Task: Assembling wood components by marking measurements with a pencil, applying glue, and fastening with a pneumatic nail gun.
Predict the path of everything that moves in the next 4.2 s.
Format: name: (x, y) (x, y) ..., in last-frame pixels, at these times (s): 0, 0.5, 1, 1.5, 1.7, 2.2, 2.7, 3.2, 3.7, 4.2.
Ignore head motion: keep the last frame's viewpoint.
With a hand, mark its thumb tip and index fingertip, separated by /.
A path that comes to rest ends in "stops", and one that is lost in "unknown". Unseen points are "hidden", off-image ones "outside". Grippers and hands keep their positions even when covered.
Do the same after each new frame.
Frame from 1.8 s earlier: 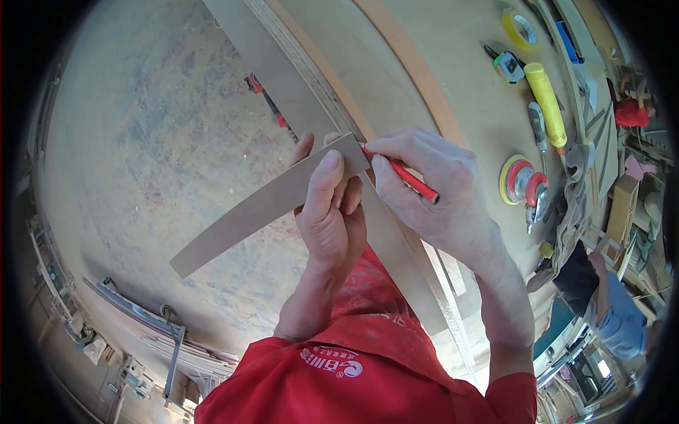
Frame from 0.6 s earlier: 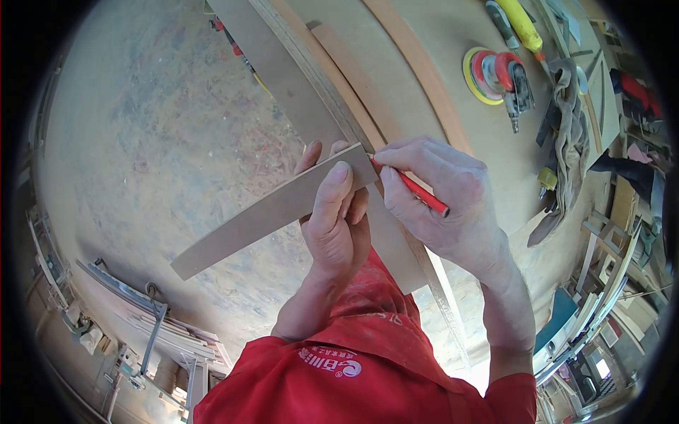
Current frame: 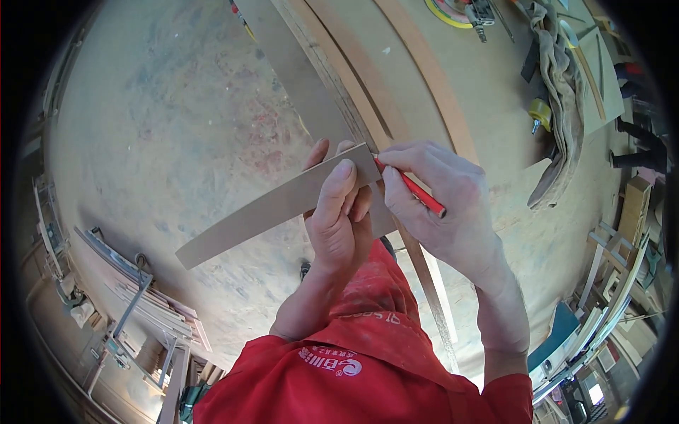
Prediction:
short flat wooden guide board: (278, 205) (270, 188) (294, 218) (375, 334) (385, 346) (388, 343) (410, 376) (422, 394) (424, 395) (434, 407)
red carpenter pencil: (412, 187) (406, 164) (416, 205) (458, 328) (461, 343) (461, 340) (468, 374) (471, 387) (468, 393) (471, 404)
left hand: (340, 164)/(320, 135) (326, 151)/(309, 125) (351, 184)/(330, 156) (418, 313)/(398, 284) (424, 328)/(406, 302) (424, 329)/(409, 304) (441, 365)/(428, 345) (447, 384)/(438, 370) (446, 385)/(439, 373) (454, 399)/(448, 390)
right hand: (394, 173)/(387, 156) (387, 153)/(379, 135) (404, 193)/(396, 181) (451, 322)/(450, 318) (454, 336)/(453, 333) (456, 334)/(454, 331) (463, 370)/(462, 369) (466, 386)/(465, 384) (465, 390)/(463, 390) (468, 402)/(467, 402)

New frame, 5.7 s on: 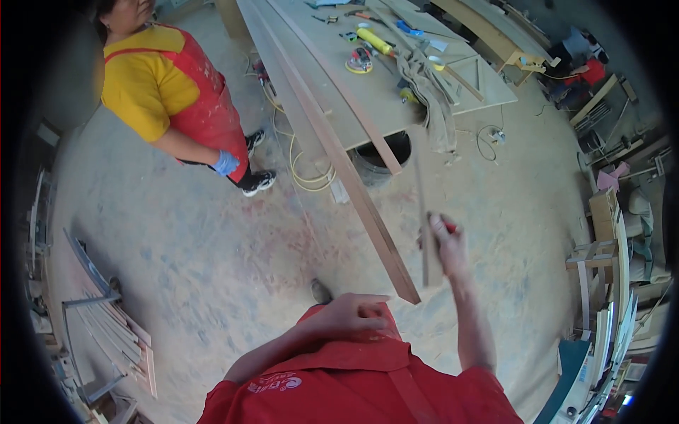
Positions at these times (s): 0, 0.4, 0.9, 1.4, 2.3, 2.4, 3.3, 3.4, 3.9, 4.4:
short flat wooden guide board: (423, 207) (372, 109) (349, 65) hidden hidden hidden hidden hidden hidden hidden
red carpenter pencil: (450, 227) (384, 112) (359, 69) hidden hidden hidden hidden hidden hidden hidden
yellow glue bottle: (376, 41) (376, 41) (376, 41) (376, 41) (367, 33) (361, 20) outside outside outside outside
left hand: (383, 321)/(388, 302) (257, 213)/(260, 208) (217, 109)/(219, 115) (209, 77)/(211, 78) (229, 20)/(230, 24) (229, 20)/(230, 24) (202, 14)/(203, 16) (202, 13)/(203, 15) (204, 5)/(205, 7) outside
right hand: (430, 219)/(422, 223) (373, 112)/(375, 119) (352, 73)/(361, 69) (327, 35)/(336, 33) (329, 2)/outside outside outside outside outside outside

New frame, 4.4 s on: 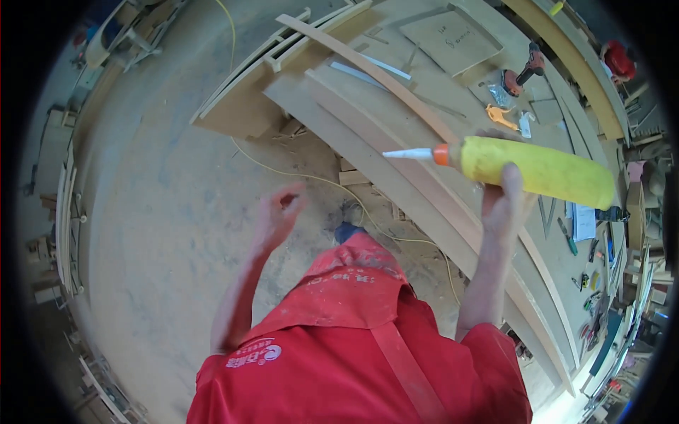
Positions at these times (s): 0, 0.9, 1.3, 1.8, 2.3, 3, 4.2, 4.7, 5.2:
yellow glue bottle: (530, 170) (412, 87) (411, 84) (423, 64) (475, 67) (434, 85) (424, 83) (427, 82) (432, 84)
left hand: (302, 201)/(300, 188) (291, 45)/(303, 37) (288, 44)/(299, 37) (298, 39)/(305, 34) (282, 35)/(288, 32) (277, 56)/(283, 51) (297, 47)/(305, 41) stops
right hand: (508, 163)/(506, 132) (305, 13)/(321, 9) (299, 16)/(312, 11) (300, 12)/(311, 10) outside (311, 12)/(328, 10) (313, 18)/(328, 21) (321, 22)/(331, 22) unknown

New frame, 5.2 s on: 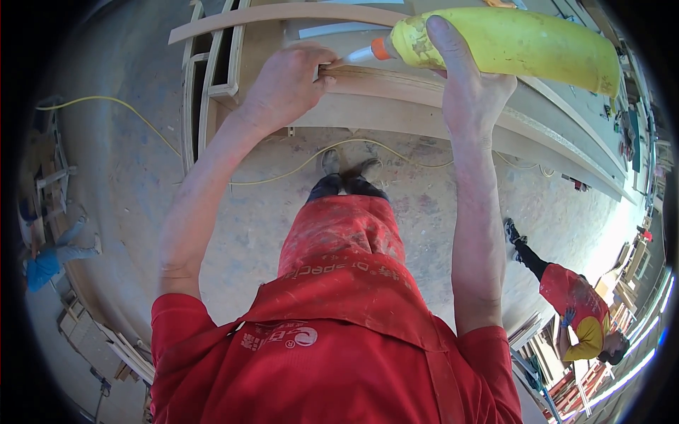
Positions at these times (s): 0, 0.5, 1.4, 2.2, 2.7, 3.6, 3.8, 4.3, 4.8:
yellow glue bottle: (506, 45) (516, 47) (570, 92) (605, 144) (621, 168) (633, 176) (636, 183) (642, 200) (644, 201)
left hand: (328, 77)/(332, 59) (344, 73)/(357, 55) (430, 78)/(441, 62) (546, 124)/(552, 113) (581, 154)/(585, 143) (607, 167)/(609, 158) (613, 174)/(614, 165) (626, 191)/(628, 185) (629, 195)/(631, 190)

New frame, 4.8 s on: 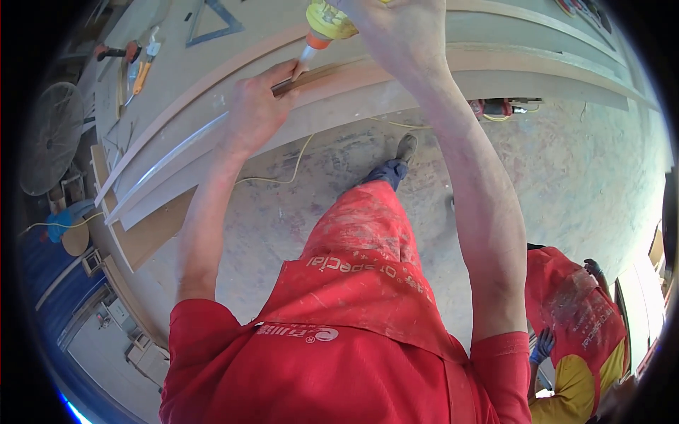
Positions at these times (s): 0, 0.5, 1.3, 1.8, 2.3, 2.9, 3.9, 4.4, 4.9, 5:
yellow glue bottle: (337, 15) outside hidden hidden hidden hidden hidden hidden hidden hidden
left hand: (293, 91)/(300, 63) (444, 32)/(447, 13) (603, 61)/(600, 49) unknown

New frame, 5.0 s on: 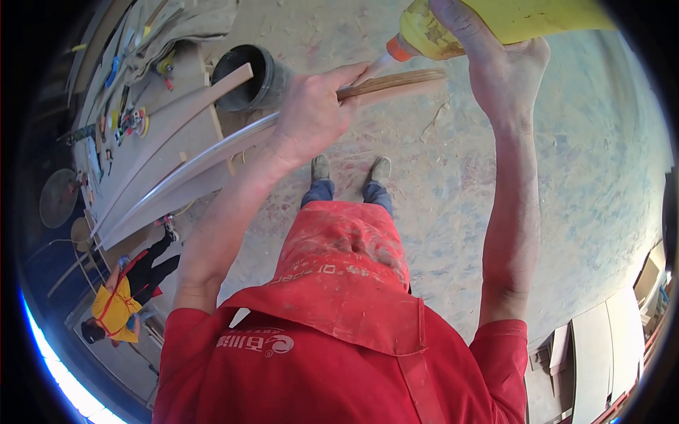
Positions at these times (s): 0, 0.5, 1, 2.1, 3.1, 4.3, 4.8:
yellow glue bottle: (507, 17) (614, 55) hidden (128, 190) stops
long thin wooden strip: (146, 151) (146, 151) (146, 151) (109, 236) (107, 234) (109, 250) (111, 249)
left hand: (355, 95)/(365, 67) (495, 79)/(510, 57) (261, 270)/(261, 272) (134, 282)/(132, 277) (94, 262)/(87, 255) (114, 263)/(109, 254) (115, 260)/(115, 257)
right hand: (443, 2)/outside (596, 55)/(599, 57) outside (112, 228)/(113, 218) (140, 155)/(152, 146) (109, 265)/(102, 258) (150, 264)/(149, 260)

